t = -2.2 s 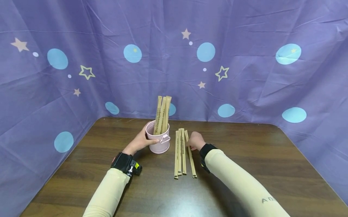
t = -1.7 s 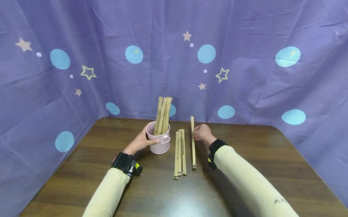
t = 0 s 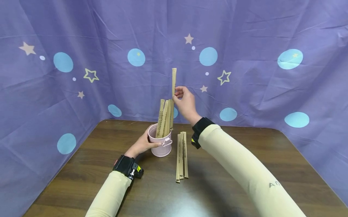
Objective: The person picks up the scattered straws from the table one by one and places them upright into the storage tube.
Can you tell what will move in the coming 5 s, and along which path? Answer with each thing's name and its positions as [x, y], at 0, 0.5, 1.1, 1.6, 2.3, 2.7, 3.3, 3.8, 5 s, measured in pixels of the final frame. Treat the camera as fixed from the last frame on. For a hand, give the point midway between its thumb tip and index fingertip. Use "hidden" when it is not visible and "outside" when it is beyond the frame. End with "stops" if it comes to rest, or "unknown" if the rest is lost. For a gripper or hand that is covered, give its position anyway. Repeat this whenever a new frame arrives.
paper-wrapped straw: [173, 99] [168, 113] [169, 125] hidden hidden hidden hidden hidden hidden
paper-wrapped straw: [185, 155] [185, 155] [185, 155] [185, 155] [185, 155] [186, 154] [188, 154] [189, 151] [199, 105]
right hand: [178, 92] [174, 104] [174, 121] [184, 120] [190, 144] [191, 147] [189, 147] [190, 143] [204, 98]

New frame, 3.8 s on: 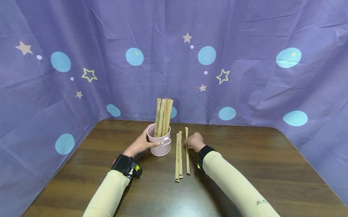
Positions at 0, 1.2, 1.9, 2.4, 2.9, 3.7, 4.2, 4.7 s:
paper-wrapped straw: [188, 151] [198, 104] [171, 99] [169, 115] [168, 124] hidden hidden hidden
right hand: [189, 142] [203, 97] [176, 92] [173, 108] [173, 120] [185, 139] [184, 148] [185, 146]

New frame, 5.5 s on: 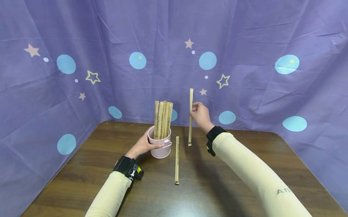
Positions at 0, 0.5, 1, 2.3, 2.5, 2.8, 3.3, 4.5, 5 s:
paper-wrapped straw: [191, 117] [186, 108] [169, 103] hidden hidden hidden hidden hidden hidden
paper-wrapped straw: [177, 160] [177, 160] [177, 160] [177, 160] [177, 160] [177, 160] [178, 159] [188, 105] [174, 102]
right hand: [196, 109] [192, 100] [174, 96] [180, 127] [181, 137] [181, 150] [180, 149] [193, 95] [180, 92]

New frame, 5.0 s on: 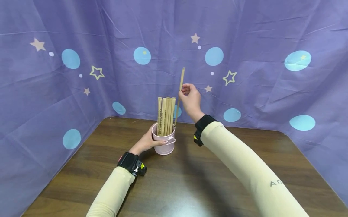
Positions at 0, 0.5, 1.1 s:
paper-wrapped straw: [179, 99] [173, 114] hidden
right hand: [185, 89] [178, 104] unknown

